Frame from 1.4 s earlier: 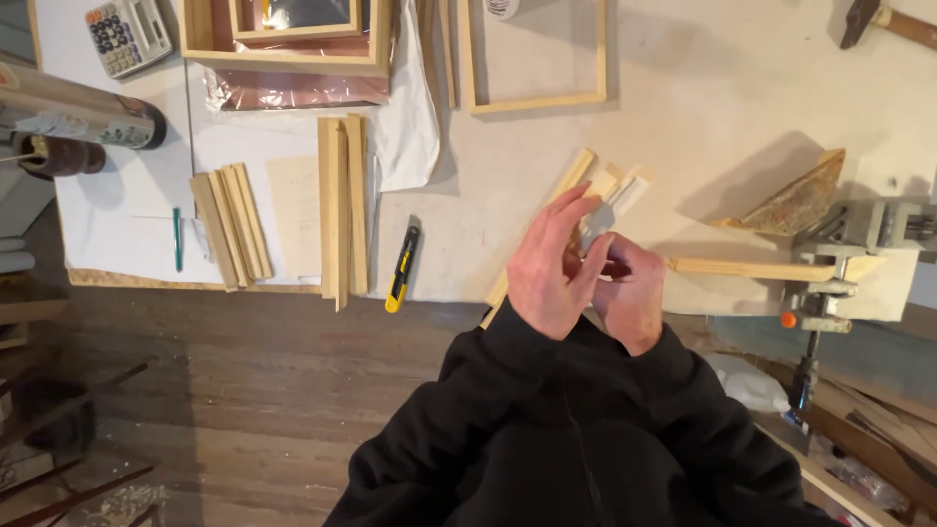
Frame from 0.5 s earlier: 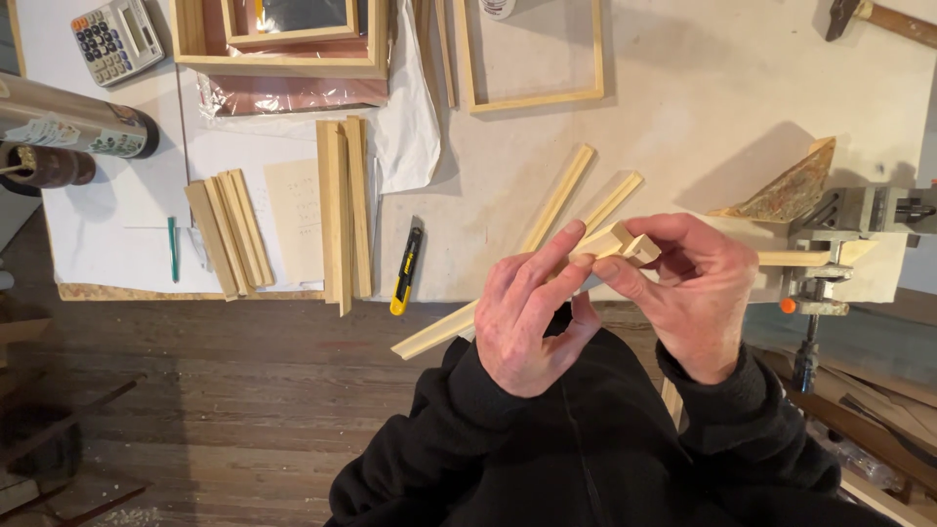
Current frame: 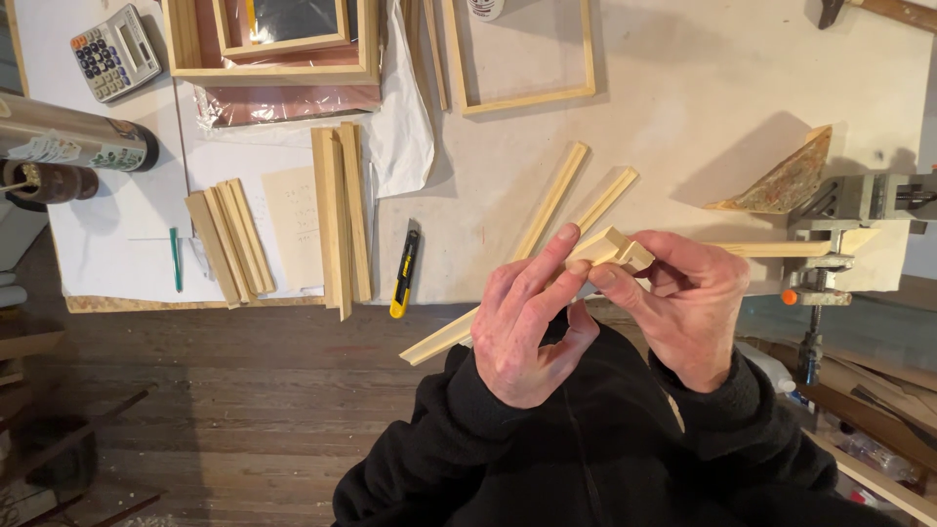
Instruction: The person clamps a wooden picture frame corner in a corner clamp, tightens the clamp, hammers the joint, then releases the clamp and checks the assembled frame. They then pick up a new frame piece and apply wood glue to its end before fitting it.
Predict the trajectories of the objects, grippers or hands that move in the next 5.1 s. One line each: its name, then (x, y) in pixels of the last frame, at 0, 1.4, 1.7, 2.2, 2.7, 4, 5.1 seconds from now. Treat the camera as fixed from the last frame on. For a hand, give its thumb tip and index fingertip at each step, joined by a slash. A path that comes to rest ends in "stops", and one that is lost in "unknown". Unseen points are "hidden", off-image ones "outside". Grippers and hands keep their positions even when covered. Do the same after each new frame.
pair of mitred wooden frame strips: (539, 290) (533, 307) (512, 323) (498, 341) (500, 363) (400, 361) (421, 337)
white glue bottle with brown nozzle: (486, 7) (486, 7) (486, 7) (486, 7) (486, 7) (486, 7) outside
left hand: (574, 301)/(578, 264) (566, 332)/(580, 288) (543, 350)/(567, 315) (530, 369)/(543, 334) (524, 398)/(530, 355) (447, 361)/(433, 320) (454, 321)/(428, 282)
right hand: (602, 272)/(606, 238) (657, 285)/(631, 241) (614, 285)/(595, 289) (608, 345)/(579, 297) (599, 337)/(575, 299) (526, 338)/(517, 325) outside

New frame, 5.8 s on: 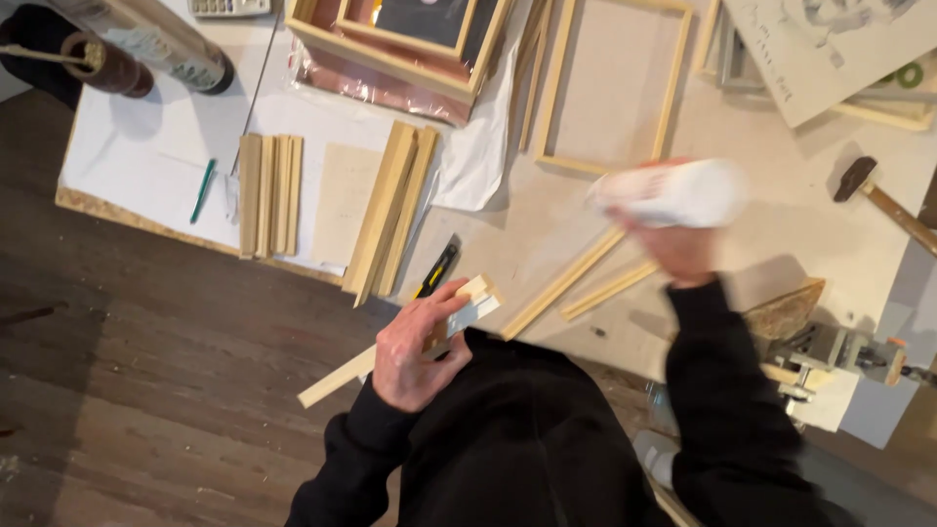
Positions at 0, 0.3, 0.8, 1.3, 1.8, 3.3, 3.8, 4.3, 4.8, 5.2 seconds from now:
pair of mitred wooden frame strips: (414, 337) (397, 345) (386, 324) (385, 322) (390, 323) (395, 327) (319, 337) (311, 333) (443, 375) (565, 450)
white glue bottle with brown nozzle: (666, 195) (782, 251) (687, 231) (660, 210) (649, 220) (651, 173) (506, 169) (468, 134) stops
left hand: (457, 337)/(461, 298) (445, 348)/(450, 311) (433, 340)/(446, 300) (434, 337)/(450, 296) (440, 339)/(457, 299) (441, 347)/(461, 306) (369, 346)/(372, 301) (360, 347)/(362, 304) (459, 414)/(493, 378) (577, 482)/(621, 462)
right hand: (611, 213)/(649, 172) (749, 244)/(762, 197) (719, 249)/(693, 201) (659, 228)/(659, 179) (642, 235)/(639, 197) (635, 189)/(655, 133) (509, 187)/(507, 160) (420, 202)/(413, 197) (589, 409)/(563, 374) (688, 509)/(666, 478)

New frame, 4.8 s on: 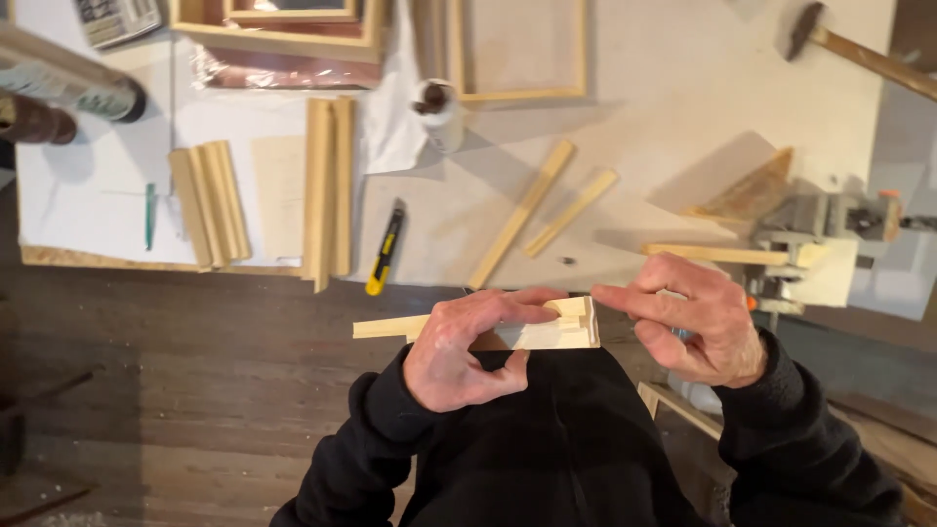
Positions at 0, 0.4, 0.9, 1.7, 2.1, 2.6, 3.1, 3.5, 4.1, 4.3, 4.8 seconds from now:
pair of mitred wooden frame strips: (492, 325) (631, 360) (730, 414) (744, 417) (735, 413) (733, 414) (749, 423) (751, 426) stops
left hand: (518, 358)/(541, 312) (651, 390)/(690, 354) (753, 444)/(800, 413) (759, 446)/(822, 416) (756, 433)/(828, 402) (754, 431)/(822, 403) (762, 451)/(810, 420) (764, 456)/(817, 423) (768, 458)/(824, 428) stops
right hand: (642, 317)/(608, 290) (768, 385)/(738, 360) (869, 411)/(839, 387) (918, 475)/(909, 474) (868, 467)/(840, 425) (893, 497)/(868, 422) outside/(905, 399) outside/(885, 427) outside/(879, 407) outside/(909, 423) outside/(897, 426)

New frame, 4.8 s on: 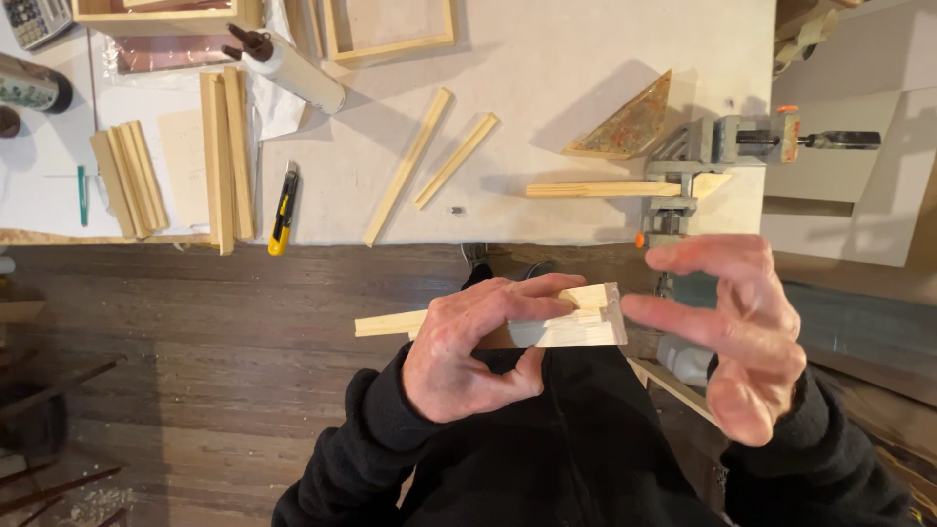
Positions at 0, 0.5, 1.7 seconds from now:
right hand: (717, 384)/(641, 300) (679, 369)/(617, 301) (695, 351)/(616, 289)

